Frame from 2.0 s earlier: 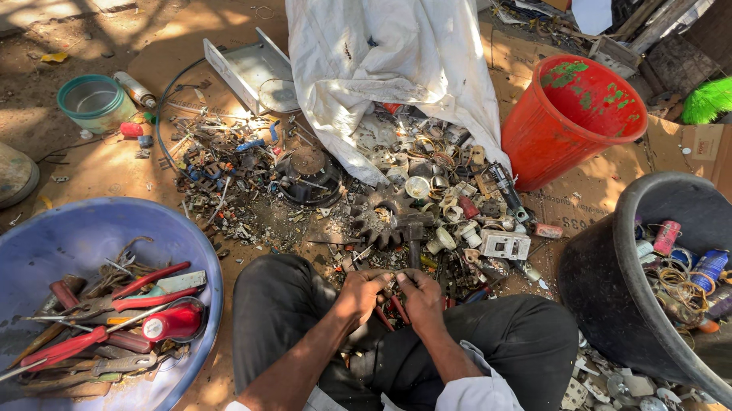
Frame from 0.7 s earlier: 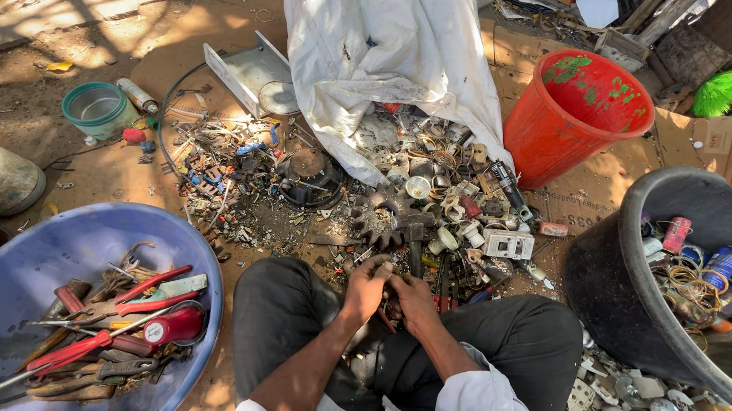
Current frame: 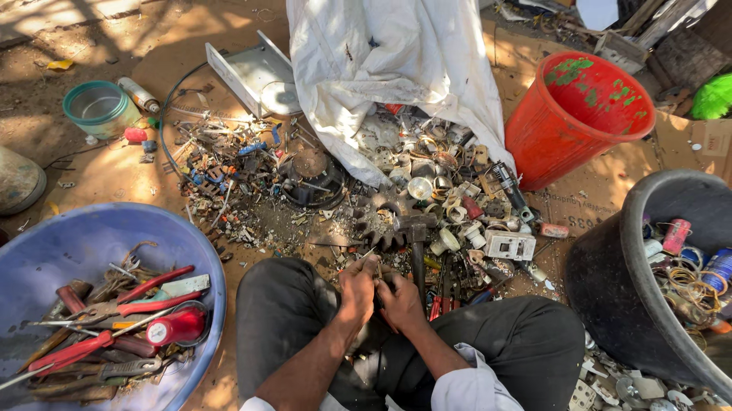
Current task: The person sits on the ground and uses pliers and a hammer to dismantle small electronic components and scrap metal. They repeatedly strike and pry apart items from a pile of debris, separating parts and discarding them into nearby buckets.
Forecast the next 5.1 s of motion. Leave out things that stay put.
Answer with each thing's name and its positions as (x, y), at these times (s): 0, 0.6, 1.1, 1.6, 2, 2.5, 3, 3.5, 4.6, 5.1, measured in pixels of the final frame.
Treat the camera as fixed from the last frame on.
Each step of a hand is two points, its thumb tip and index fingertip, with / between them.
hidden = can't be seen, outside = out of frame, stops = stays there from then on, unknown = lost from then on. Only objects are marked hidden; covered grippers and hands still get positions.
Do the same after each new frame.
metal hammer: (417, 242) (417, 242) (417, 242) (416, 240) (416, 235) (407, 232) (407, 232) (417, 237) (419, 198) (388, 218)
small electrical component with metal contacts: (376, 272) (380, 265) (388, 263) (356, 238) (378, 230) (371, 227) (365, 224) (359, 221) (329, 213) (327, 210)
left hand: (373, 256)/(381, 257) (381, 262)/(383, 255) (383, 263)/(386, 260) (361, 235)/(364, 232) (377, 228)/(379, 228) (285, 210)/(283, 206) (308, 205)/(307, 201) (365, 224)/(364, 228) (336, 216)/(335, 211) (336, 212)/(334, 215)
right hand: (379, 281)/(379, 273) (405, 265)/(402, 254) (397, 267)/(397, 253) (417, 258)/(419, 249) (409, 259)/(411, 252) (337, 223)/(364, 200) (338, 245)/(344, 224) (404, 263)/(406, 266) (411, 221)/(415, 217) (389, 243)/(398, 255)

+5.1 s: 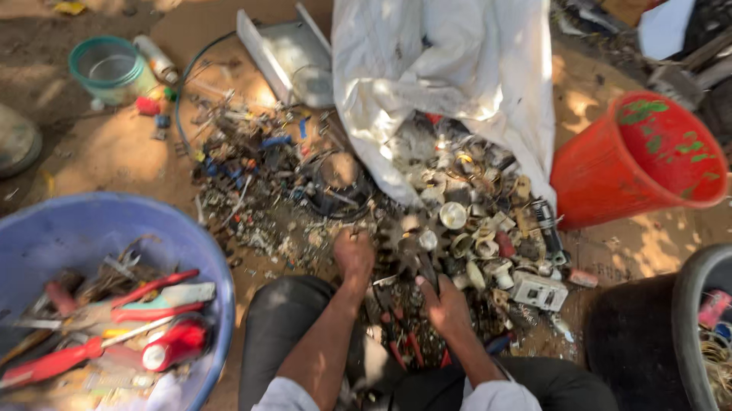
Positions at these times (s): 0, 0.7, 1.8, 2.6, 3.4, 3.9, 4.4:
metal hammer: (426, 260) (425, 264) (439, 265) (430, 276) (440, 266) (431, 263) (427, 264)
small electrical component with metal contacts: (355, 233) (349, 242) (388, 260) stops
left hand: (365, 237)/(361, 239) (363, 237)/(357, 234) (393, 262)/(391, 268) (385, 266)/(386, 275) (381, 269)/(388, 272) (380, 262)/(386, 268) (385, 266)/(385, 269)
right hand: (421, 286)/(427, 298) (425, 285)/(434, 292) (429, 284)/(427, 302) (422, 288)/(433, 289) (430, 288)/(435, 281) (421, 282)/(431, 288) (419, 283)/(428, 287)

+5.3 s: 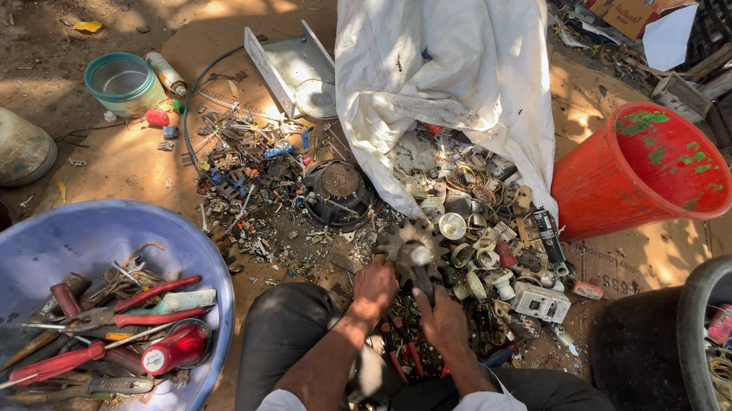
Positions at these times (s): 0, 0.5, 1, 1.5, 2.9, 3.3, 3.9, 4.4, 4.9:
metal hammer: (419, 268) (417, 267) (422, 261) (424, 261) (432, 257) stops
small electrical component with metal contacts: (388, 260) (388, 261) (386, 256) (385, 258) (390, 259) (389, 262) (428, 305) (438, 355) (413, 354)
left hand: (385, 274)/(390, 267) (385, 271)/(389, 264) (387, 277)/(387, 273) (387, 266)/(390, 265) (394, 263)/(392, 269) (398, 267)/(397, 264) (429, 313)/(432, 303) (439, 368)/(436, 362) (405, 340)/(404, 337)
right hand: (418, 290)/(429, 299) (416, 288)/(430, 296) (415, 286)/(428, 295) (420, 282)/(422, 293) (422, 281)/(420, 270) (441, 281)/(446, 279) outside (453, 346)/(443, 337) (425, 357)/(418, 342)

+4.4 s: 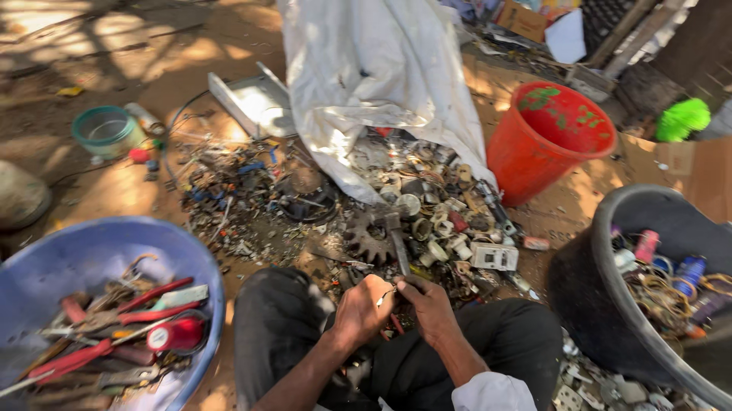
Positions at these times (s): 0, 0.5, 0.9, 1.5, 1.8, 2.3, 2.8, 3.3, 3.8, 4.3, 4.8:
small electrical component with metal contacts: (391, 290) (376, 303) (370, 302) (369, 298) (368, 298) (372, 297) (372, 294) (374, 294) (377, 290) (379, 292) (376, 284)
left hand: (389, 294)/(388, 291) (368, 294)/(367, 293) (366, 286)/(363, 301) (363, 293)/(367, 303) (363, 292)/(361, 299) (353, 290)/(373, 294) (365, 284)/(369, 291) (369, 287)/(375, 293) (373, 288)/(375, 292) (371, 281)/(371, 292) (373, 287)/(377, 284)
right hand: (403, 283)/(396, 280) (385, 300)/(378, 290) (377, 299)/(372, 292) (374, 300)/(369, 291) (375, 298)/(371, 292) (378, 293)/(375, 285) (385, 289)/(380, 282) (385, 288)/(381, 281) (386, 286)/(382, 284) (388, 285)/(382, 283) (398, 287)/(386, 273)

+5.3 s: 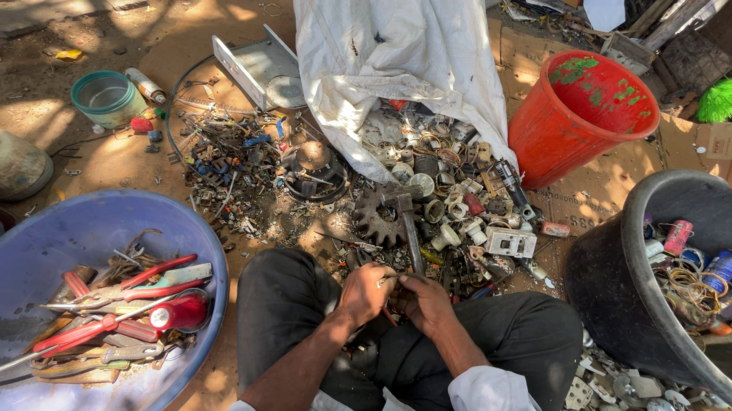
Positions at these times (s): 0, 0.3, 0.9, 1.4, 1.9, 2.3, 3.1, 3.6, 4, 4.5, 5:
small electrical component with metal contacts: (393, 279) (395, 281) (375, 266) (365, 261) (359, 262) (342, 251) (379, 257) stops
left hand: (392, 282)/(393, 275) (391, 281)/(394, 278) (380, 263)/(381, 264) (368, 254)/(371, 254) (357, 247)/(362, 250) (333, 233)/(346, 233) (373, 245)/(380, 243) (378, 245)/(388, 252) (381, 255)/(383, 255) (384, 255)/(385, 257) (377, 254)/(380, 255)
right hand: (405, 277)/(399, 274) (401, 279)/(398, 280) (436, 268)/(416, 262) (595, 337)/(588, 315) (623, 344)/(630, 340) (483, 283)/(485, 276) (383, 265)/(386, 250) (388, 257)/(389, 252) (392, 253)/(393, 250) stops

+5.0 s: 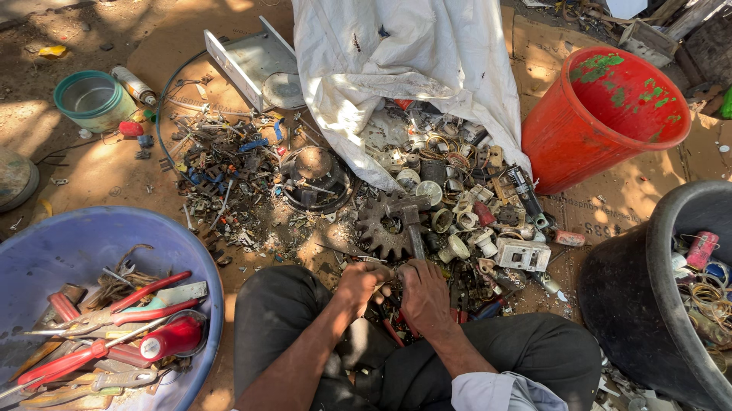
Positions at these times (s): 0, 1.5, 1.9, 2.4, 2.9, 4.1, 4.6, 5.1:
left hand: (386, 273)/(389, 272) (393, 278)/(390, 271) (395, 279)/(396, 277) (397, 289)/(398, 286) (393, 277)/(394, 276) (389, 272)/(392, 269) stops
right hand: (403, 277)/(402, 270) (407, 275)/(404, 278) (409, 277)/(407, 279) (411, 284)/(408, 288) (406, 271)/(403, 271) stops

